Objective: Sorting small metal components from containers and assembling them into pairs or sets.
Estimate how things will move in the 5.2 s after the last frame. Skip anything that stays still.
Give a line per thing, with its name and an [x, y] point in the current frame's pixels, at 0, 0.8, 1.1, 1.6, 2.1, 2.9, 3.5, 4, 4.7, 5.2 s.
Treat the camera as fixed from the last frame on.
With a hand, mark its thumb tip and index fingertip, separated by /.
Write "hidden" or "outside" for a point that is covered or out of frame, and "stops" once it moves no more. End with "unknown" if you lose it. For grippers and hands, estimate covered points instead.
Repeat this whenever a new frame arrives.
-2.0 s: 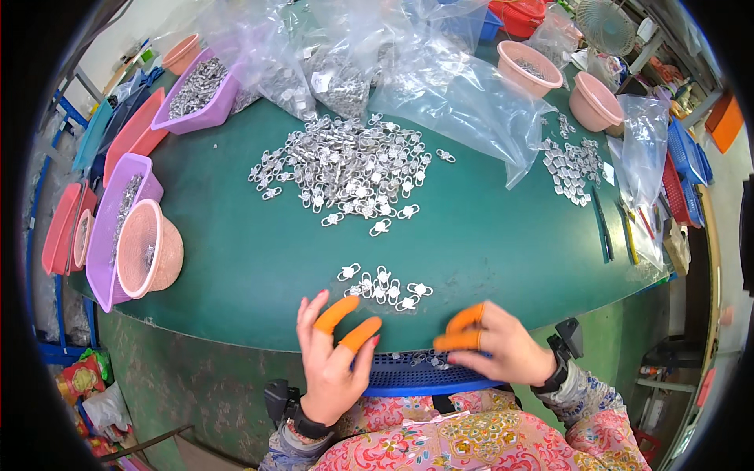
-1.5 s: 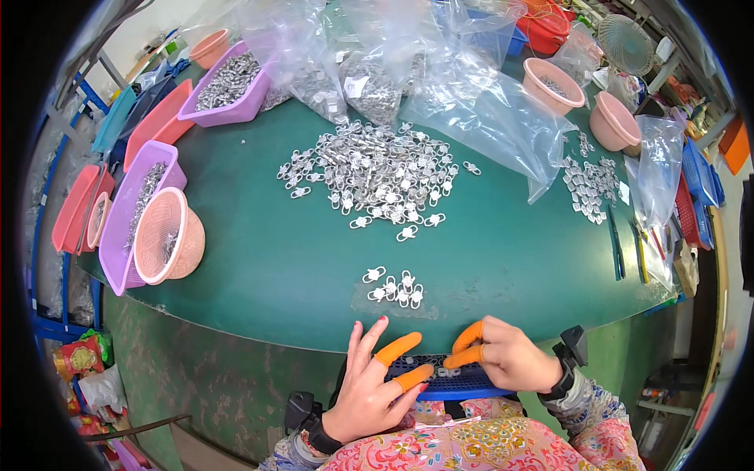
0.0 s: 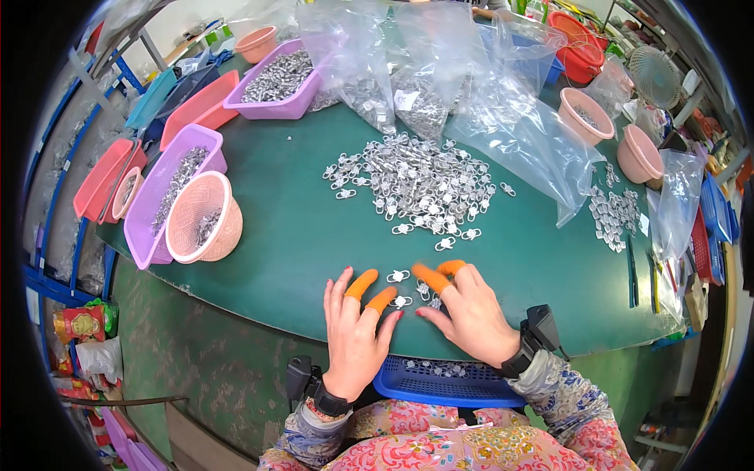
silver double-loop slider: [401, 301] [399, 306] [398, 296] [417, 328] hidden hidden hidden hidden hidden hidden
silver double-loop slider: [398, 276] [405, 279] [419, 289] [432, 327] hidden hidden hidden hidden hidden hidden
left hand: [393, 315]/[389, 293] [385, 314]/[383, 301] [378, 306]/[376, 296] [406, 340]/[411, 319] [427, 260]/[413, 215] [453, 336]/[462, 316] [421, 330]/[436, 308] [442, 332]/[440, 309] [451, 334]/[460, 302] [433, 333]/[443, 305]
right hand: [425, 312]/[424, 270] [416, 287]/[402, 269] [429, 297]/[416, 280] [454, 325]/[424, 311] [459, 233]/[459, 197] [513, 308]/[514, 280] [516, 320]/[516, 290] [472, 344]/[466, 324] [482, 316]/[483, 291] [463, 327]/[457, 302]

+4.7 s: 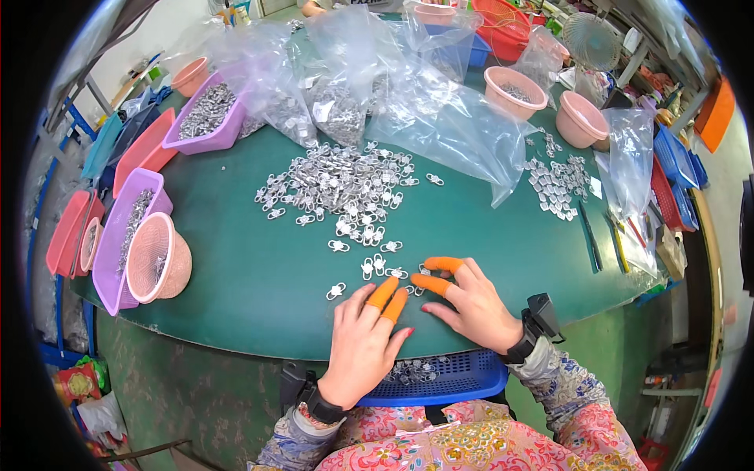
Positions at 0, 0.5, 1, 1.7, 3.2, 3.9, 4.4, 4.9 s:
silver double-loop slider: hidden hidden hidden [437, 295] [416, 311] [404, 337] [404, 340] hidden
silver double-loop slider: hidden hidden hidden [387, 304] [387, 304] [387, 304] [387, 304] [392, 322]
left hand: [401, 332]/[401, 300] [383, 334]/[385, 306] [411, 383]/[413, 368] [356, 321]/[363, 300] [352, 322]/[349, 299] [395, 340]/[390, 331] [387, 335]/[389, 332] [346, 322]/[337, 298]
right hand: [428, 310]/[423, 285] [410, 324]/[397, 301] [440, 364]/[425, 353] [448, 302]/[435, 276] [416, 319]/[415, 300] [404, 353]/[405, 323] [402, 354]/[400, 318] [405, 329]/[392, 309]

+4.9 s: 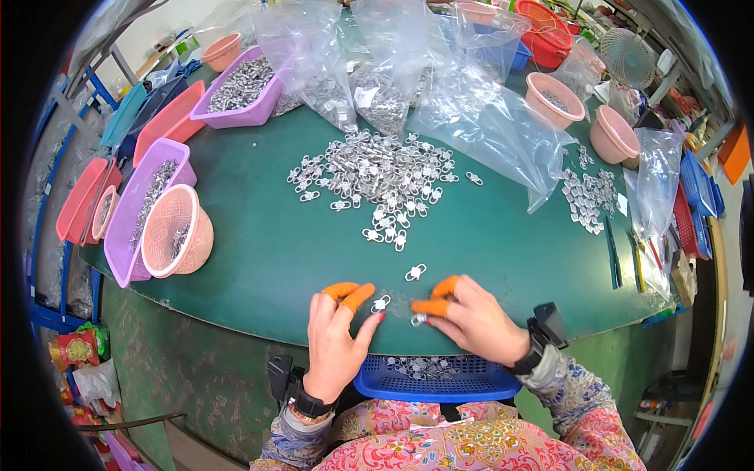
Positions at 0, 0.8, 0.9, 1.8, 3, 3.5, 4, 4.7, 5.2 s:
silver double-loop slider: [416, 272] [419, 284] [420, 285] [418, 297] [427, 300] [476, 270] hidden hidden hidden
silver double-loop slider: [381, 304] [378, 301] [379, 301] [407, 298] [418, 304] [417, 297] [406, 300] [408, 304] [408, 315]
left hand: [372, 314]/[366, 289] [369, 298]/[363, 302] [369, 297]/[363, 302] [398, 298]/[399, 299] [407, 309]/[410, 298] [401, 309]/[401, 289] [416, 328]/[423, 296] [397, 326]/[402, 295] [396, 321]/[397, 310]
right hand: [431, 326]/[421, 305] [428, 285]/[421, 276] [428, 285]/[421, 276] [424, 294]/[418, 283] [433, 297]/[422, 283] [494, 260]/[485, 250] [453, 192]/[449, 161] [489, 298]/[488, 268] [482, 306]/[480, 296]

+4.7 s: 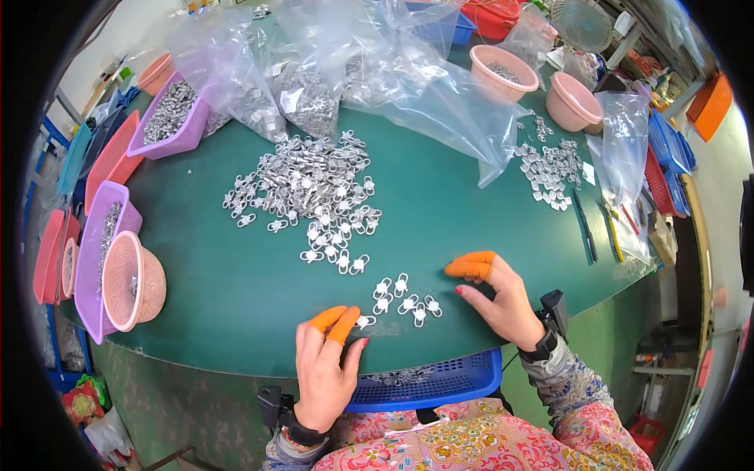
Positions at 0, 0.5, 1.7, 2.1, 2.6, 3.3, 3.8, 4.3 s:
left hand: [360, 342]/[357, 312] [357, 338]/[355, 327] [397, 331]/[396, 317] [397, 337]/[395, 323] [395, 334]/[393, 323] [378, 353]/[374, 335] [366, 323]/[363, 316] [349, 290]/[348, 262]
right hand: [452, 300]/[447, 269] [446, 308]/[443, 298] [423, 346]/[415, 322] [419, 342]/[421, 315] [430, 327]/[432, 318] [430, 336]/[428, 317] [425, 305]/[420, 298] [397, 304]/[388, 282]

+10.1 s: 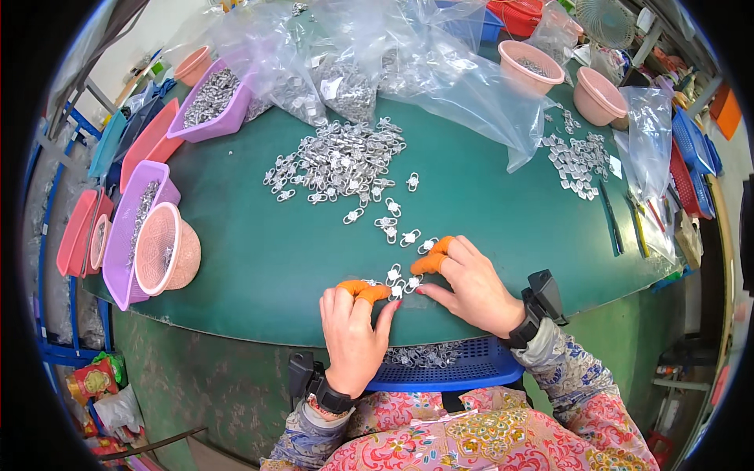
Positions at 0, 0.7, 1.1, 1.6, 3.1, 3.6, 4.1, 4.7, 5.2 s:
pile of silver metal sliders: [338, 161] [338, 161] [338, 161] [338, 161] [338, 161] [339, 164] [382, 206] [392, 224] [392, 224]
silver double-loop slider: [413, 284] [420, 298] [531, 214] [563, 211] stops
left hand: [392, 306]/[382, 294] [389, 306]/[382, 295] [392, 307]/[383, 296] [384, 304]/[377, 300] [363, 308]/[364, 305] [285, 195]/[266, 176] [391, 228]/[382, 178] [395, 297]/[401, 277] [380, 323]/[386, 301]
right hand: [423, 291]/[421, 268] [431, 305]/[428, 283] [521, 234]/[526, 207] [441, 259]/[449, 255] [431, 309]/[428, 302] [392, 148]/[398, 124] [414, 233]/[402, 187] [444, 285]/[446, 270] [459, 299]/[457, 285]

